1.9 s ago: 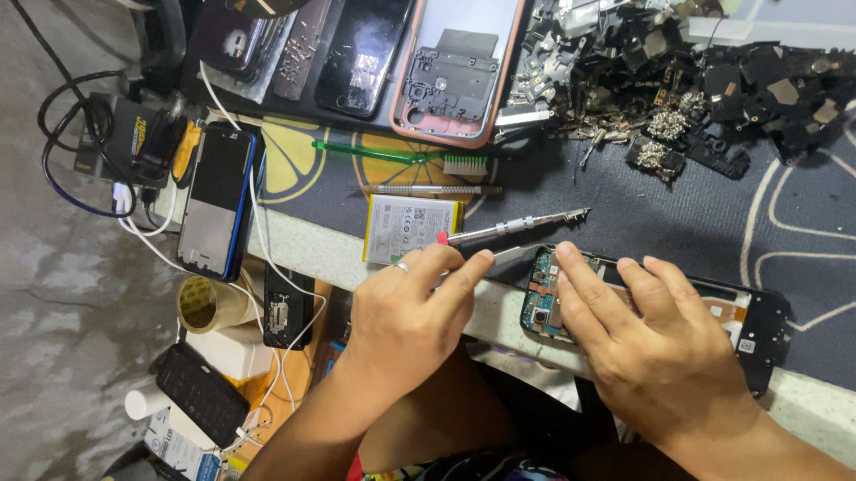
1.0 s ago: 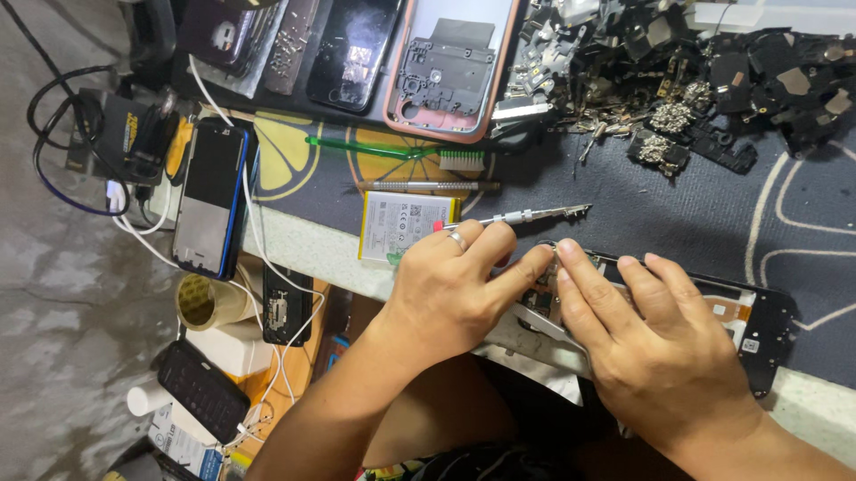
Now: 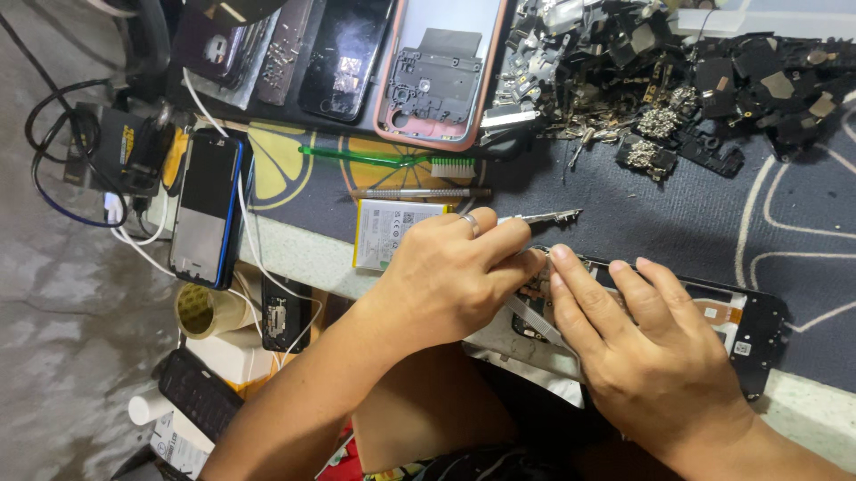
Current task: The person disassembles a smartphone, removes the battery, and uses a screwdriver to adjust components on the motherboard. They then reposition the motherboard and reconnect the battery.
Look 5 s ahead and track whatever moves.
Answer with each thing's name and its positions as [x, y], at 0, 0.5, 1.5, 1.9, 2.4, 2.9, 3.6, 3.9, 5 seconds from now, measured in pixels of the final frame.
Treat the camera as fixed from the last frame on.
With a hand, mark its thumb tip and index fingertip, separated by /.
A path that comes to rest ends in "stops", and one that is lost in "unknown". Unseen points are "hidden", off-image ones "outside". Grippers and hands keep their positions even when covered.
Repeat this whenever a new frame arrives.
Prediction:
curved metal tweezers: [522, 310] [520, 333] [519, 319] [520, 322] [497, 359] [504, 359] [527, 339] [448, 250] [383, 184]
left hand: [523, 274]/[528, 266] [519, 278]/[529, 265] [523, 280]/[521, 274] [526, 277]/[521, 275] [504, 296]/[519, 269] [504, 303]/[530, 263] [514, 299]/[540, 253] [453, 259]/[430, 211] [539, 383]/[542, 346]
right hand: [576, 317]/[564, 267] [575, 318]/[560, 270] [577, 322]/[562, 271] [579, 322]/[562, 271] [571, 319]/[558, 273] [572, 317]/[559, 274] [575, 321]/[559, 272] [562, 310]/[559, 270] [603, 321]/[559, 270]

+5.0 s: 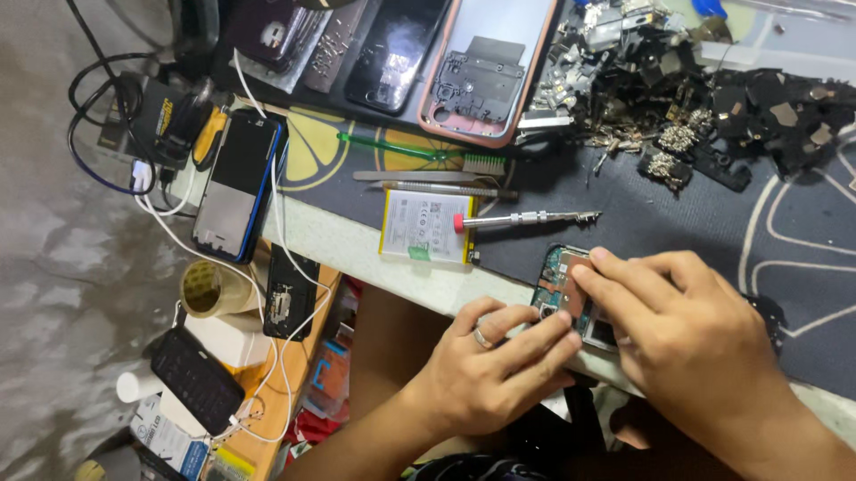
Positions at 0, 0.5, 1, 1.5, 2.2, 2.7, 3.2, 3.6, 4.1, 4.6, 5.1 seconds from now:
opened smartphone with exposed motherboard: [655, 314] [665, 322] [681, 324] [705, 341] [640, 332] [623, 340] [617, 342] [619, 344] [624, 342] [627, 340] [645, 320]
left hand: [562, 374]/[570, 336] [585, 365]/[587, 333] [598, 365]/[593, 339] [608, 355]/[596, 313] [649, 271]/[622, 203] [638, 282]/[621, 216] [639, 298]/[631, 235] [640, 302]/[633, 242] [638, 300]/[627, 238] [645, 300]/[638, 233] [372, 201]/[362, 188]
right hand: [623, 320]/[585, 269] [592, 280]/[600, 248] [595, 283]/[597, 249] [698, 266]/[679, 225] [712, 269]/[700, 239] [700, 268]/[670, 267] [689, 285]/[669, 283] [692, 287]/[670, 287] [714, 290]/[680, 283] [704, 298]/[687, 287] [723, 286]/[711, 278]

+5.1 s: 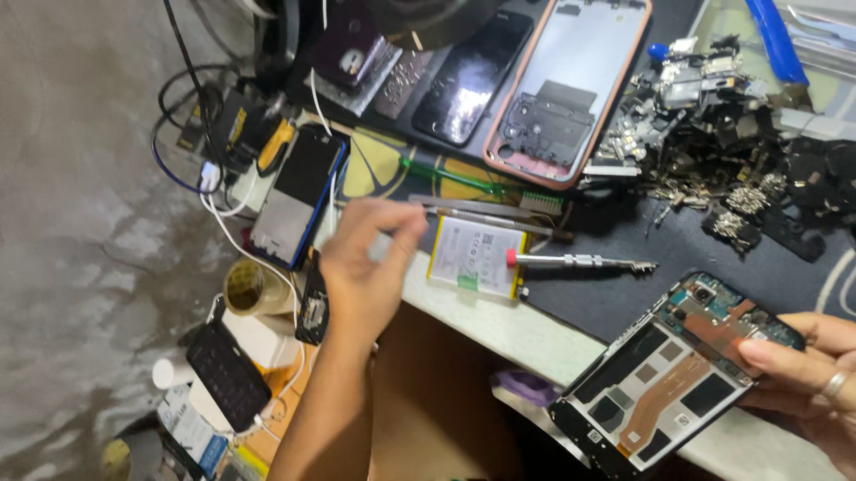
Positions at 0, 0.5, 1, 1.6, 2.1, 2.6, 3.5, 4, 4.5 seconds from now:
opened smartphone with exposed motherboard: [673, 374] [685, 366] [662, 342] [663, 338] [670, 335] [669, 337] [690, 331] [676, 391] [661, 385]
silver phone battery with yellow edges: [476, 258] [480, 263] [461, 265] [473, 256] [647, 355] [649, 349] [664, 344] [673, 408] [665, 405]
left hand: [428, 224]/[421, 211] [473, 304]/[474, 241] [438, 304]/[461, 250] [445, 311]/[477, 218] [628, 405]/[623, 342] [642, 404]/[635, 341] [659, 395]/[649, 338] [642, 385]/[683, 338] [640, 380]/[699, 320]
right hand: [758, 350]/[745, 340] [767, 344]/[750, 340] [758, 334]/[753, 337] [757, 326]/[744, 324] [757, 327]/[743, 324] [756, 325]/[742, 325] [759, 324]/[742, 318] [739, 335]/[735, 291] [735, 338]/[712, 306]

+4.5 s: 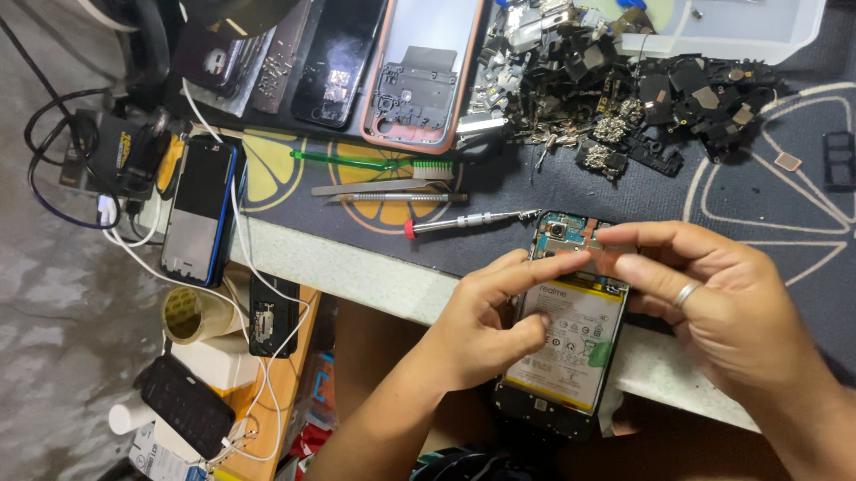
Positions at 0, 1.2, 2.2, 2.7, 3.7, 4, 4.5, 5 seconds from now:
opened smartphone with exposed motherboard: [567, 325] [567, 366] stops
silver phone battery with yellow edges: [563, 343] [571, 391] [574, 388] stops
left hand: [540, 325]/[581, 256] [571, 282]/[574, 254] [563, 279]/[567, 256] [552, 269]/[554, 246] [560, 272]/[563, 249] [559, 273]/[562, 250] [560, 277]/[564, 253] [563, 279]/[566, 255]
right hand: [631, 265]/[610, 239] [605, 292]/[616, 228] [614, 275]/[582, 255] [608, 298]/[579, 244] [592, 302]/[574, 248] [589, 304]/[573, 249] [589, 313]/[566, 258] [589, 311]/[573, 258]

